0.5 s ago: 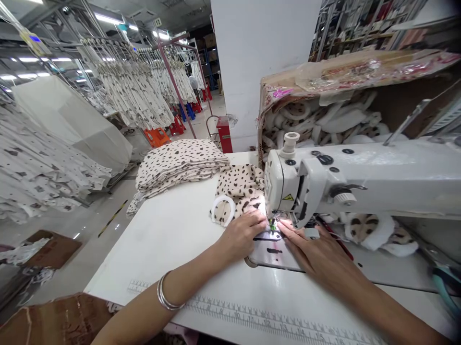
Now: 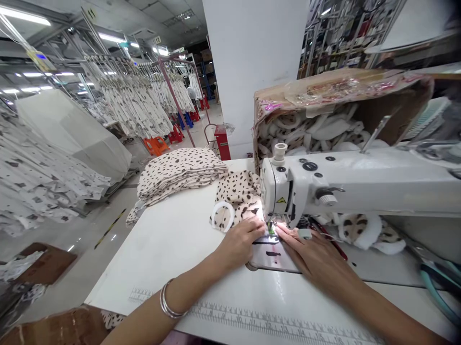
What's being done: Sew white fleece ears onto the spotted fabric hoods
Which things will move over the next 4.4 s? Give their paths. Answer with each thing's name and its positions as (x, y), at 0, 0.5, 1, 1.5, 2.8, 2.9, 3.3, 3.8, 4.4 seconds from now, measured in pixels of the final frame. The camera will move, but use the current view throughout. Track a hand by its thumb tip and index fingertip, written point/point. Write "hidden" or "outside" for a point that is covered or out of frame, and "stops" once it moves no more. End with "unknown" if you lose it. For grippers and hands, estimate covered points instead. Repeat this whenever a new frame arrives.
spotted fabric hood with white fleece ears: (238, 198) (242, 200) (244, 202) (250, 207) (253, 230) (252, 228) (255, 231) (255, 233) (257, 235)
left hand: (252, 235)/(270, 234) (233, 219)/(239, 203) (244, 226)/(249, 217) (252, 233)/(251, 224) (248, 269)/(253, 251) (251, 276)/(258, 268) (266, 276)/(268, 256) (262, 265)/(255, 238) (253, 269)/(261, 256)
right hand: (289, 243)/(275, 230) (288, 232)/(285, 229) (298, 229)/(293, 230) (334, 224)/(319, 225) (289, 266)/(279, 244) (286, 267)/(274, 249) (286, 303)/(276, 245) (289, 268)/(282, 239) (295, 293)/(282, 238)

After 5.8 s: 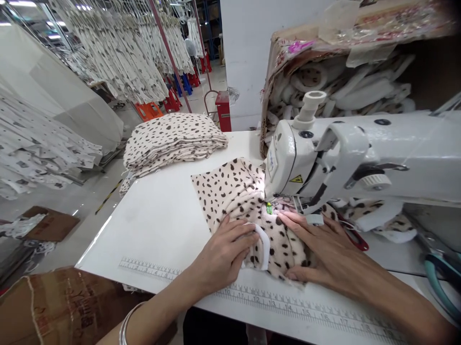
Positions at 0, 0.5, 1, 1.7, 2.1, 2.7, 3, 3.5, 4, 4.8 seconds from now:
spotted fabric hood with white fleece ears: (251, 211) (251, 211) (248, 209) (249, 210) (250, 211) (248, 210) (251, 210) (251, 211) (252, 212) (243, 194)
left hand: (245, 247)/(263, 238) (249, 250)/(262, 235) (249, 252)/(249, 223) (250, 251)/(250, 215) (252, 252)/(253, 217) (251, 254)/(262, 243) (250, 251)/(262, 239) (249, 251)/(260, 236) (248, 252)/(258, 236) (266, 235)/(271, 223)
right hand: (290, 269)/(281, 218) (289, 280)/(281, 218) (277, 274)/(261, 248) (277, 281)/(265, 228) (277, 281)/(265, 227) (285, 261)/(274, 236) (289, 223)/(299, 234) (302, 222)/(308, 230) (321, 215)/(321, 219) (278, 248)/(274, 222)

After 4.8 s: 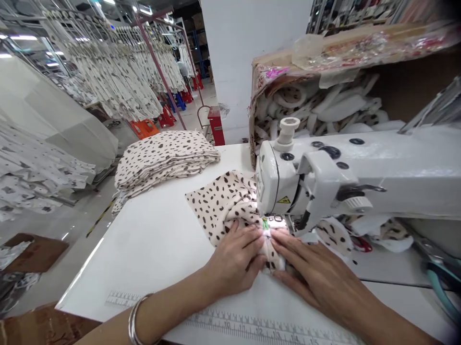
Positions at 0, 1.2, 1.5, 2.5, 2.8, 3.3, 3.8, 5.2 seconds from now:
spotted fabric hood with white fleece ears: (238, 211) (237, 201) (235, 202) (236, 199) (236, 198) (235, 198) (232, 195) (229, 197)
left hand: (264, 255)/(268, 241) (262, 240)/(266, 234) (259, 243)/(266, 236) (261, 236)/(265, 234) (261, 237)/(263, 234) (252, 237)/(265, 241) (248, 235)/(269, 237) (242, 233)/(264, 231)
right hand: (278, 268)/(271, 240) (279, 247)/(276, 232) (283, 254)/(273, 239) (282, 246)/(273, 232) (285, 249)/(270, 236) (282, 246)/(270, 236) (281, 235)/(280, 237) (315, 240)/(305, 237)

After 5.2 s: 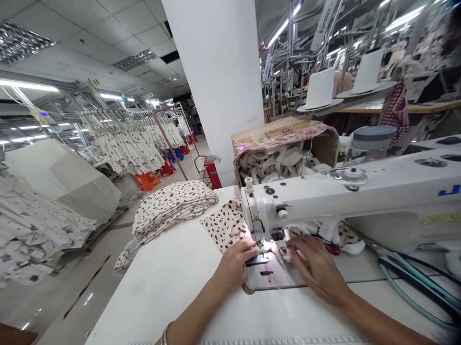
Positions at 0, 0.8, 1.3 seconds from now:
spotted fabric hood with white fleece ears: (230, 227) (207, 297) (198, 320)
left hand: (245, 257)/(263, 253) outside outside
right hand: (293, 248)/(287, 248) (270, 296)/(268, 294) (220, 340)/(224, 323)

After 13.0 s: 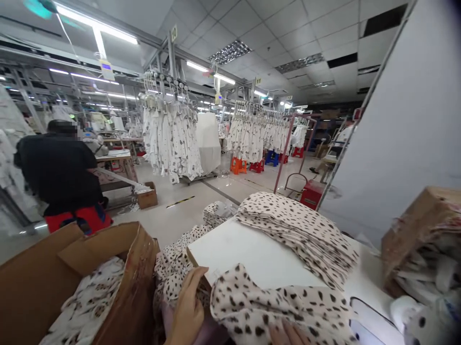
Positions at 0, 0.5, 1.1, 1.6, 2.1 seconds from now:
spotted fabric hood without ears: (281, 309) (336, 298) (298, 325) (310, 333) (356, 341)
left hand: (203, 299)/(212, 271) (252, 316)/(250, 282) (328, 321)/(335, 320) (345, 326)/(337, 306) (351, 306)/(369, 322)

